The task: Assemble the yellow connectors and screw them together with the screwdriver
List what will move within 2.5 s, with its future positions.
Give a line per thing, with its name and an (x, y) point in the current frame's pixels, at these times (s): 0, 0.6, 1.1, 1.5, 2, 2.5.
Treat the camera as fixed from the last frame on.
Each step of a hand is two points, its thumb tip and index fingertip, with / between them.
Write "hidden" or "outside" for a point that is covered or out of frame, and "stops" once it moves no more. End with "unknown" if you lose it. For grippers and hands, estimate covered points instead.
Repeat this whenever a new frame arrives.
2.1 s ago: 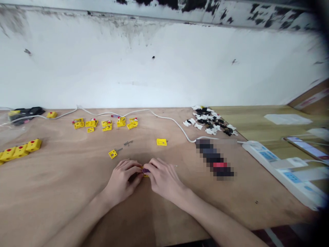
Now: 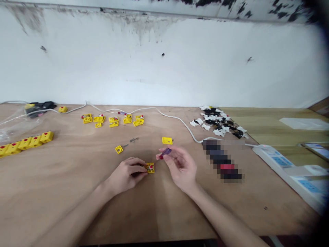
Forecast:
yellow connector body: (149, 167) (149, 168) (148, 168) (150, 168) (150, 168) (142, 160)
purple-handled screwdriver: (163, 154) (154, 159) (147, 165) (148, 166) (150, 161) (162, 150)
left hand: (146, 172)/(151, 174) (146, 173)/(151, 175) (146, 173)/(151, 174) (146, 173)/(151, 174) (146, 173)/(150, 174) (139, 164)/(141, 166)
right hand: (166, 156)/(167, 149) (158, 160)/(154, 153) (149, 167)/(138, 158) (151, 164)/(138, 159) (154, 157)/(147, 155) (158, 151)/(154, 148)

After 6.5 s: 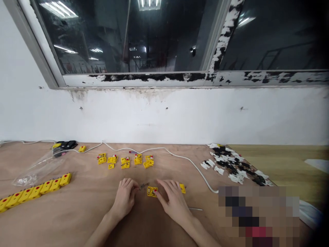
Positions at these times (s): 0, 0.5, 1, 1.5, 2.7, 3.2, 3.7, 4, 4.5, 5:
left hand: (138, 187)/(139, 190) (156, 191)/(155, 188) (153, 195)/(155, 191) (153, 194)/(155, 192) (153, 195)/(156, 192) (149, 194)/(154, 187) (140, 188)/(144, 185) (141, 186)/(143, 187) (153, 192)/(144, 179) (152, 197)/(152, 188)
right hand: (159, 191)/(156, 181) (159, 192)/(156, 193) (162, 191)/(157, 191) (162, 193)/(157, 195) (162, 196)/(155, 196) (168, 191)/(163, 186) (177, 189)/(171, 188) (174, 190)/(168, 188) (153, 186)/(151, 188) (163, 189)/(154, 186)

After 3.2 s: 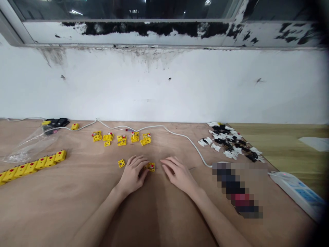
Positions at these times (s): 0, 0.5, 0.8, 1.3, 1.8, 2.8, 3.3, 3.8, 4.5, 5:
left hand: (146, 169)/(150, 163) (137, 164)/(140, 161) (138, 162)/(140, 163) (149, 167)/(141, 156) (149, 171)/(149, 163) (151, 174)/(153, 166) (151, 174)/(155, 169) (151, 174)/(156, 170) (149, 178)/(150, 160) (140, 169)/(144, 164)
right hand: (165, 166)/(159, 162) (173, 164)/(168, 163) (170, 165)/(165, 164) (150, 163)/(148, 164) (159, 164)/(151, 162) (160, 168)/(153, 169) (160, 168)/(155, 169) (160, 168)/(157, 171) (174, 165)/(170, 161) (171, 168)/(165, 166)

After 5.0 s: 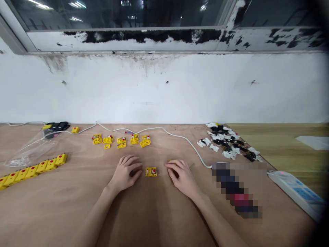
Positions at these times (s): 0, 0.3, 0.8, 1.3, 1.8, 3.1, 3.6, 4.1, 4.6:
small square yellow cover with hole: (121, 165) (121, 165) (121, 165) (121, 164) (122, 164) (129, 175) (132, 178) (153, 171) (155, 171)
rectangular yellow connector cover: (174, 164) (175, 164) (173, 164) (169, 166) (169, 167) (168, 167) (169, 167) (168, 168) hidden
left hand: (140, 171)/(143, 166) (140, 171)/(143, 172) (134, 165)/(137, 165) (133, 167)/(135, 167) (121, 168)/(123, 161) (126, 176)/(129, 173) (130, 181)/(133, 175) (152, 176)/(153, 169) (154, 176)/(155, 169)
right hand: (170, 169)/(165, 167) (184, 166)/(174, 162) (174, 168)/(173, 161) (171, 170)/(170, 164) (170, 171)/(168, 161) (171, 168)/(168, 164) (177, 165)/(172, 159) (174, 167)/(169, 161) (160, 175)/(153, 171)

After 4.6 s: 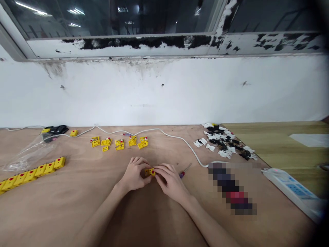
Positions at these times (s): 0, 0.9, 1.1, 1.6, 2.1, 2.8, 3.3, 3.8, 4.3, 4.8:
yellow connector body: (148, 172) (149, 173) (149, 173) (147, 181) (144, 184) (146, 186) stops
purple-handled screwdriver: (183, 174) (183, 174) (183, 174) (183, 174) (181, 176) (159, 152) (145, 153) (146, 155) (147, 157) (142, 162)
small square yellow cover with hole: (153, 172) (151, 172) (152, 172) (150, 180) (147, 183) (149, 186) stops
left hand: (152, 177)/(153, 170) (152, 177)/(153, 171) (152, 177)/(153, 172) (145, 185)/(146, 170) (147, 190)/(147, 181) (147, 193)/(147, 186) (146, 193)/(147, 185) (137, 174)/(136, 169) (140, 174)/(139, 177) (140, 175)/(139, 175)
right hand: (157, 175)/(151, 171) (156, 175)/(151, 170) (156, 176)/(151, 170) (154, 184)/(149, 178) (185, 177)/(174, 176) (159, 151)/(160, 145) (146, 150)/(146, 147) (149, 150)/(149, 146) (149, 153)/(148, 149) (144, 164)/(141, 155)

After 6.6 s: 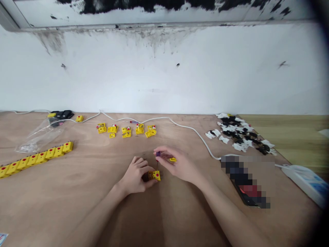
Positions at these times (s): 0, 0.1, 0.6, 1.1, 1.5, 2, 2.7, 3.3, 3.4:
right hand: (158, 158)/(154, 154) (158, 158)/(154, 154) (160, 160)/(157, 156) (161, 157)/(158, 152) (158, 157)/(155, 151) (158, 156)/(155, 150) (158, 157)/(151, 152) (160, 153)/(153, 148) (161, 154)/(152, 144)

